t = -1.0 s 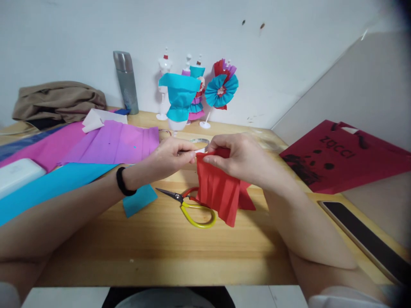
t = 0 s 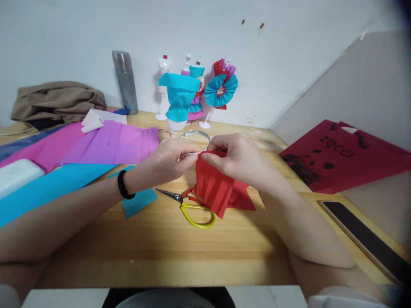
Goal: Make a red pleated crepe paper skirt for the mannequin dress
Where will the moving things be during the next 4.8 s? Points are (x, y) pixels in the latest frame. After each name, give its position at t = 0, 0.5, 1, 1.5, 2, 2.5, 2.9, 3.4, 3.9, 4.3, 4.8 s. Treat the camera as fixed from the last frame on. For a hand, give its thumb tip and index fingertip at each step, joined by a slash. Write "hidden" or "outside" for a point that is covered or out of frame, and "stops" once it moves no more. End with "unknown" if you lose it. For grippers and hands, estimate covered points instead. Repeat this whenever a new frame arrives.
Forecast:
red pleated crepe paper: (213, 183) (210, 183) (204, 178) (201, 178) (199, 176) (193, 175) (201, 182) (208, 188) (209, 186) (211, 186) (212, 188)
left hand: (196, 155)/(188, 166) (192, 155)/(183, 165) (189, 152)/(183, 162) (189, 151)/(183, 162) (188, 152)/(184, 163) (190, 149)/(176, 158) (190, 149)/(180, 161) (186, 150)/(183, 160) (185, 149)/(177, 158) stops
right hand: (204, 154)/(217, 162) (200, 155)/(213, 163) (205, 154)/(204, 159) (201, 153)/(207, 155) (199, 152)/(210, 154) (197, 151)/(212, 154) (202, 151)/(212, 157) (198, 153)/(209, 158) (197, 154)/(207, 162) (197, 155)/(206, 161) (196, 155)/(196, 159)

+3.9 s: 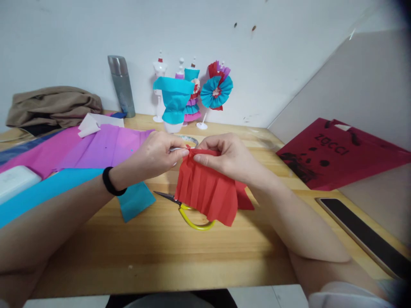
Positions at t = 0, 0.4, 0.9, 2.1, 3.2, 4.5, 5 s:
red pleated crepe paper: (206, 187) (208, 187) (209, 190) (202, 184) (203, 182) (200, 178) (200, 181)
right hand: (193, 156)/(203, 163) (193, 157)/(202, 163) (192, 157)/(192, 161) (191, 155)/(200, 160) (192, 155)/(202, 160) (194, 155)/(203, 159) (191, 157)/(199, 161)

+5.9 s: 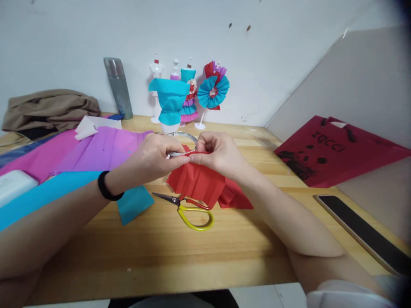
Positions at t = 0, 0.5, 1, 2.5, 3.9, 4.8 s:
red pleated crepe paper: (197, 181) (200, 173) (188, 169) (172, 186) (179, 181) (185, 180)
white tape strip: (190, 136) (186, 138) hidden hidden (180, 144) (184, 141)
left hand: (188, 156)/(175, 165) (183, 147)/(172, 157) (177, 133)/(160, 150) (172, 148)/(164, 157) (177, 156)/(167, 164) (178, 155)/(166, 164)
right hand: (185, 157)/(203, 155) (194, 147)/(206, 151) (201, 245)/(193, 236) (195, 134)/(187, 139) (181, 159)/(194, 160) (185, 159)/(198, 162)

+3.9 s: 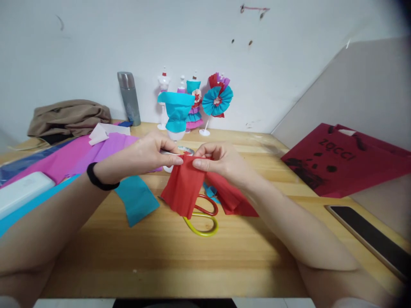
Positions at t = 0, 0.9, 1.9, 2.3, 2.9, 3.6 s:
red pleated crepe paper: (184, 185) (190, 184) (199, 184) (199, 183) (199, 181) (198, 178)
left hand: (183, 161)/(174, 169) (183, 160)/(172, 168) (188, 162)/(184, 170) (187, 167)/(186, 173) (189, 163)/(181, 169) (188, 161)/(178, 170)
right hand: (187, 164)/(198, 165) (190, 164)/(203, 167) (189, 164)/(206, 169) (189, 164)/(207, 169) (193, 169)/(210, 170) (195, 163)/(205, 166)

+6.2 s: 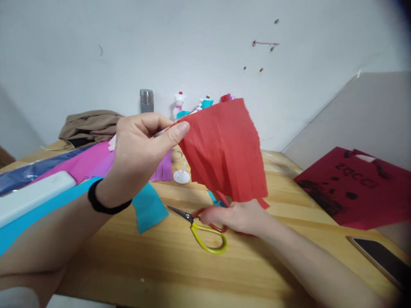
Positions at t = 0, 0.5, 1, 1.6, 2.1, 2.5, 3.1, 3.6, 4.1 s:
red pleated crepe paper: (225, 151) (216, 151) (208, 167) (214, 194) (217, 197) (217, 196) (219, 197) (218, 194) (216, 189)
white tape strip: (163, 131) (166, 135) (193, 141) (205, 164) (211, 164) (213, 154) (214, 151) stops
left hand: (185, 124)/(179, 143) (186, 130)/(179, 145) (195, 148)/(183, 159) (208, 172)/(195, 178) (206, 173)/(205, 179) (206, 169)/(200, 179) (207, 170)/(203, 179) (207, 170)/(202, 180) (204, 168)/(198, 179)

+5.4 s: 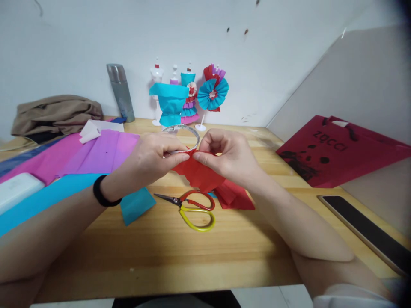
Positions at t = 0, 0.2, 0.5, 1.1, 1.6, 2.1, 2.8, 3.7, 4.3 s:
white tape strip: (191, 129) (192, 129) (192, 131) (191, 143) (190, 146) (190, 147) (191, 146) (192, 146) (183, 141)
left hand: (186, 153)/(178, 165) (184, 152)/(176, 165) (185, 154)/(178, 167) (186, 155)/(184, 161) (186, 154)/(180, 161) (186, 155)/(183, 162) (189, 156)/(183, 164) (187, 162)/(185, 168) (191, 144)/(190, 131)
right hand: (192, 155)/(204, 157) (192, 154)/(205, 155) (191, 155)/(205, 156) (195, 155)/(210, 157) (197, 155)/(205, 159) (196, 158)/(205, 162) (196, 156)/(204, 157) (197, 158)/(207, 151) (204, 152)/(209, 148)

